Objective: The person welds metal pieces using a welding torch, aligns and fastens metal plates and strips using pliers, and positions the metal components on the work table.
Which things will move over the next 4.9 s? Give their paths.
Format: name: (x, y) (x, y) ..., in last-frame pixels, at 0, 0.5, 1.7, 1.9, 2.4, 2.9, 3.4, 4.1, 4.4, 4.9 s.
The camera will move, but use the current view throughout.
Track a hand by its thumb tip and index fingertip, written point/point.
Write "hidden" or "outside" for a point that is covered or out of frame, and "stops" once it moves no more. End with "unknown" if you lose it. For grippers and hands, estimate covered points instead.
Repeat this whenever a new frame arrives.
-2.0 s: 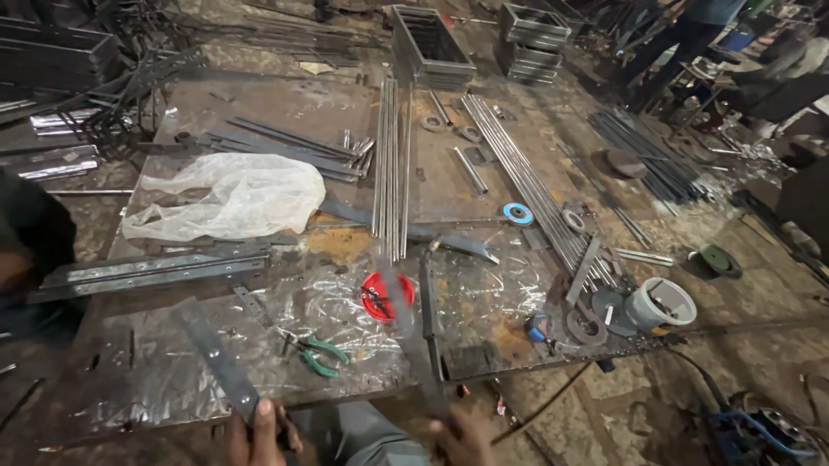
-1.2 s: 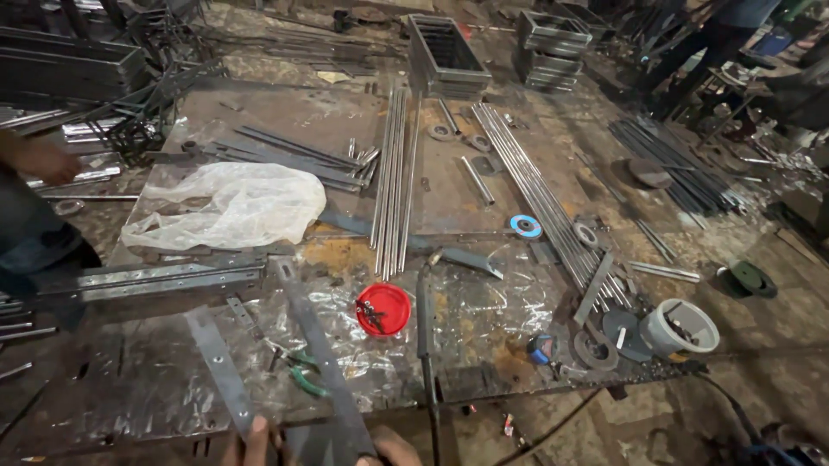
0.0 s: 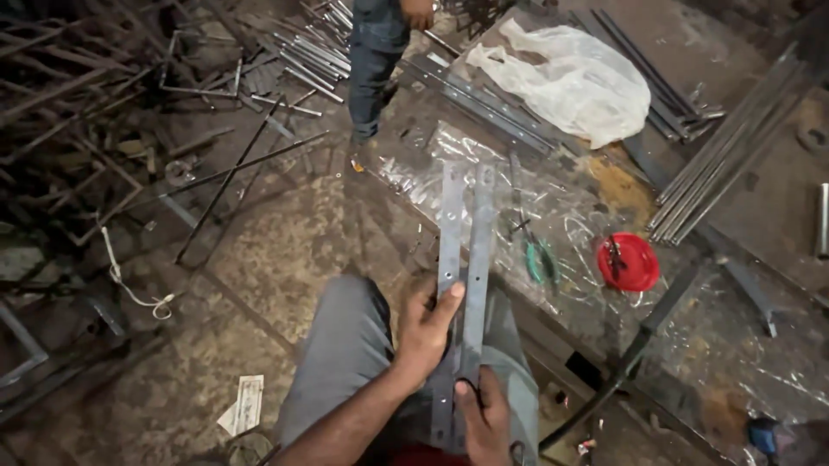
flat steel strip with holes: (447, 291) (461, 290) (434, 296) (434, 297) (430, 288) (439, 269) (529, 154) (490, 85) (511, 87) hidden
flat steel strip with holes: (477, 291) (481, 292) (612, 256) (610, 258) (547, 269) (446, 267) (534, 151) (498, 79) (519, 82) hidden
left hand: (459, 288)/(462, 292) (469, 291)/(475, 294) (434, 283)/(441, 291) (434, 284)/(441, 288) (429, 279)/(440, 286) (446, 269)/(450, 262) (459, 156)/(446, 138) (466, 161)/(450, 141) (467, 159)/(451, 146) (466, 162)/(451, 148)
right hand: (461, 383)/(461, 371) (461, 386)/(465, 382) (622, 280)/(599, 281) (621, 278)/(601, 281) (535, 309)/(520, 309) (445, 359)/(452, 347) (543, 195)/(552, 179) (521, 125)/(549, 98) (505, 158)/(532, 124) (522, 162)/(551, 134)

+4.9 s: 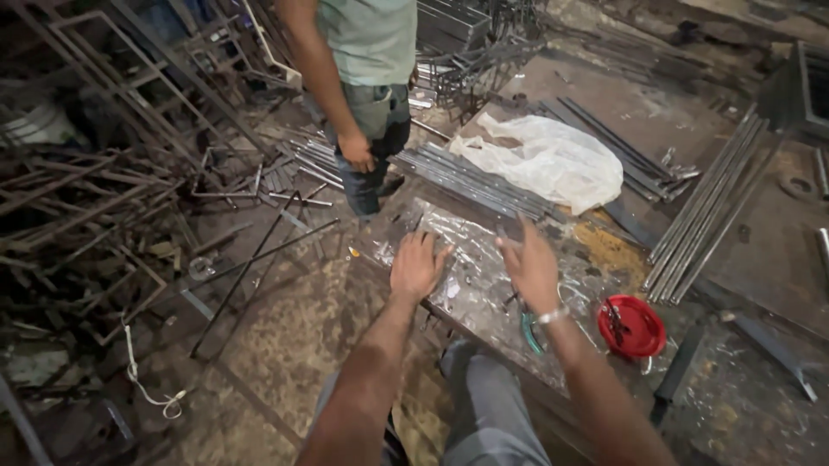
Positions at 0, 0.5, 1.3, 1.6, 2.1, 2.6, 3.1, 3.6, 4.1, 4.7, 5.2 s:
green-handled pliers: (528, 326) (528, 326) (528, 326) (528, 326) (528, 326) (528, 326) (530, 325) (527, 322) (533, 328) (547, 330) (524, 321)
black bolt: (509, 300) (509, 300) (509, 300) (509, 300) (509, 300) (509, 300) (509, 300) (509, 300) (510, 306) (469, 306) (481, 289)
left hand: (449, 249)/(434, 237) (452, 252)/(437, 242) (448, 253)/(435, 244) (449, 254)/(437, 249) (442, 255)/(434, 252) (437, 254)/(427, 251) (441, 252)/(433, 249) (441, 253)/(431, 249) (497, 303)/(487, 287) (463, 316)/(462, 311) (486, 291)/(488, 280)
right hand: (499, 245)/(522, 218) (455, 382)/(456, 376) (419, 402)/(419, 400) (414, 406)/(415, 404) (413, 409)/(413, 409) (481, 391)/(488, 382) (517, 339)/(549, 315) (519, 334)/(543, 319) (526, 332)/(550, 324) (540, 335)/(560, 327) (523, 330)/(539, 319)

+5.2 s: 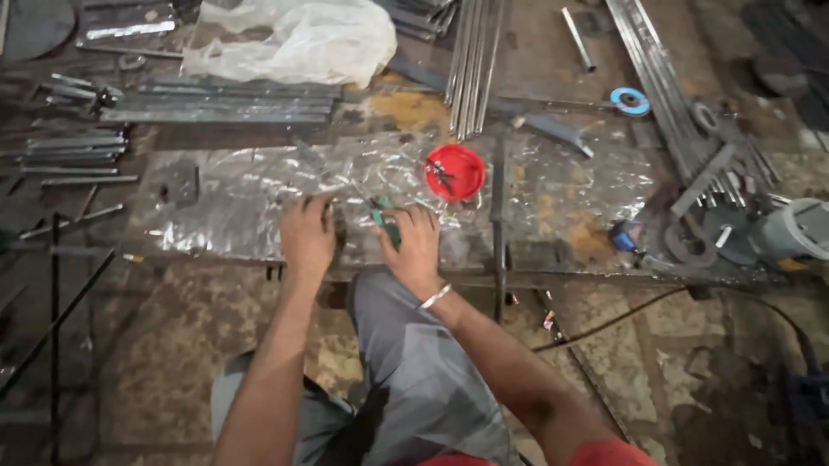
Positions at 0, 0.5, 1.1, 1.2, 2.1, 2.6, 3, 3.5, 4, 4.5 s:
long steel tube: hidden hidden hidden hidden (643, 63) (629, 64) (630, 81) (627, 79) (591, 130) (309, 203)
black bolt: (326, 207) (359, 205) (351, 200) stops
left hand: (331, 208)/(328, 195) (361, 201)/(351, 193) (352, 197)/(339, 198) (351, 199)/(339, 198) (351, 200)/(339, 200) (349, 201)/(337, 200) (349, 201)/(337, 202) (353, 195)/(342, 195) (346, 205)/(336, 197) (306, 168)/(285, 127)
right hand: (382, 230)/(392, 211) (599, 160)/(615, 150) (686, 187)/(703, 184) (679, 193)/(699, 187) (666, 203)/(681, 209) (643, 200)/(660, 195) (645, 228)/(669, 213) (612, 172)/(609, 177) (555, 208)/(538, 225) (317, 300)/(316, 290)

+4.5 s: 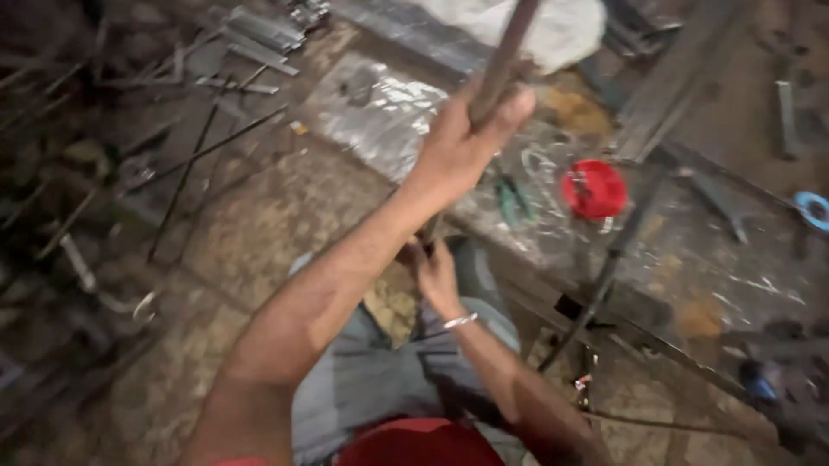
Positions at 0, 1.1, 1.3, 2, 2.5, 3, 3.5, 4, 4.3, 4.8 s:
green-handled pliers: (510, 192) (510, 192) (510, 192) (510, 192) (510, 192) (510, 192) (515, 169) (464, 145) (447, 141) (448, 146)
long steel tube: (466, 149) (387, 191) (386, 184) (394, 192) (402, 183) (394, 185) (397, 181) (404, 183) stops
left hand: (523, 110)/(514, 63) (386, 214)/(385, 207) (390, 199)/(386, 197) (398, 195)/(399, 191) (393, 196)/(395, 193) (397, 194)/(396, 186) (406, 184)/(406, 177) (406, 191)/(406, 186) stops
right hand: (415, 240)/(418, 231) (381, 177)/(388, 159) (375, 160)/(381, 148) (316, 252)/(318, 236) (326, 220)/(320, 211) (354, 254)/(375, 252) (507, 172)/(524, 166) (461, 157)/(469, 150) (456, 141)/(457, 133) (453, 145)/(459, 135)

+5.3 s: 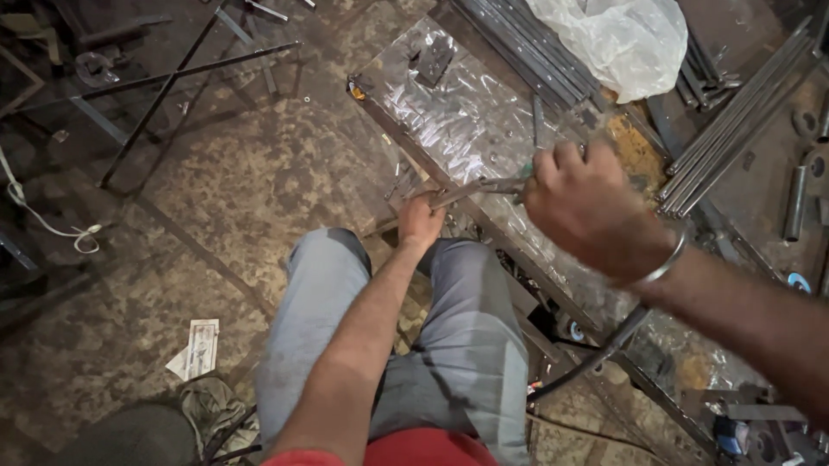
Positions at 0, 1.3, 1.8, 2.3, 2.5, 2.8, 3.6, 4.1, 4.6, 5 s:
green-handled pliers: (518, 186) (514, 184) (533, 160) (518, 158) (505, 161) (507, 151) (591, 226) (591, 225) (596, 234) (596, 234)
long steel tube: (442, 201) (443, 200) (445, 202) (444, 196) (442, 196) (440, 196) (432, 203) (473, 206) stops
left hand: (443, 202)/(441, 197) (443, 202)/(440, 198) (445, 203)/(442, 196) (445, 199)/(441, 196) (443, 199)/(440, 192) (441, 197)/(438, 195) (437, 225)/(424, 213) (552, 214)/(543, 193) (547, 204)/(539, 195) (552, 199)/(545, 193)
right hand: (561, 191)/(567, 175) (538, 193)/(560, 200) (591, 190)/(583, 162) (568, 153)/(535, 129) (577, 161)/(546, 137) (546, 138)/(546, 125) (589, 241)/(611, 236) (605, 243)/(627, 236) (641, 233)/(632, 222) (659, 223)/(664, 223)

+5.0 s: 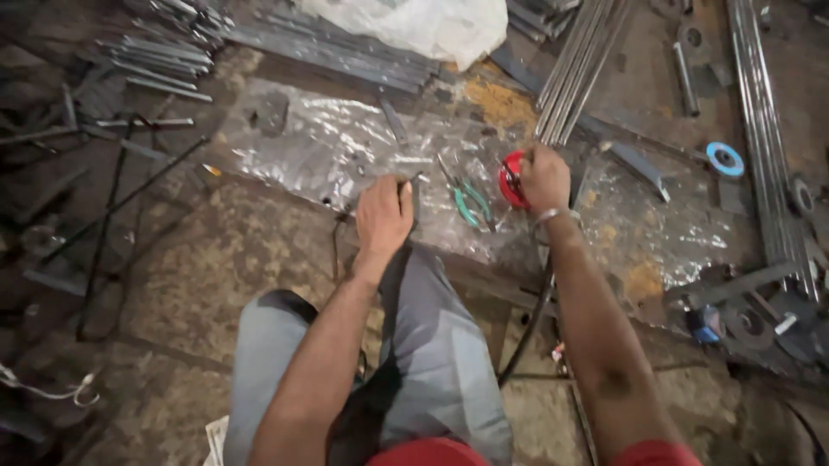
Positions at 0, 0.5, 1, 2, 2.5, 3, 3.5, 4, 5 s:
green-handled pliers: (465, 197) (465, 197) (465, 197) (465, 197) (465, 197) (465, 197) (465, 197) (465, 197) (446, 178)
black bolt: (411, 179) (382, 305) (374, 309) (380, 318) (371, 314) (368, 315) (360, 318) (360, 310) (286, 197)
small metal nut: hidden (404, 309) (388, 312) (403, 300) (380, 315) (375, 319) (367, 324) (365, 319) hidden
left hand: (407, 188)/(402, 185) (371, 304)/(370, 307) (357, 311)/(365, 322) (368, 322)/(360, 328) (351, 320)/(345, 331) (348, 324)/(343, 331) (352, 329)/(354, 317) (346, 317)/(355, 311) (301, 202)/(293, 192)
right hand: (524, 161)/(528, 158) (406, 306)/(404, 296) (389, 321)/(388, 311) (402, 305)/(392, 332) (380, 326)/(379, 316) (375, 326)/(377, 318) (370, 329)/(365, 328) (369, 327)/(365, 316) (417, 200)/(437, 183)

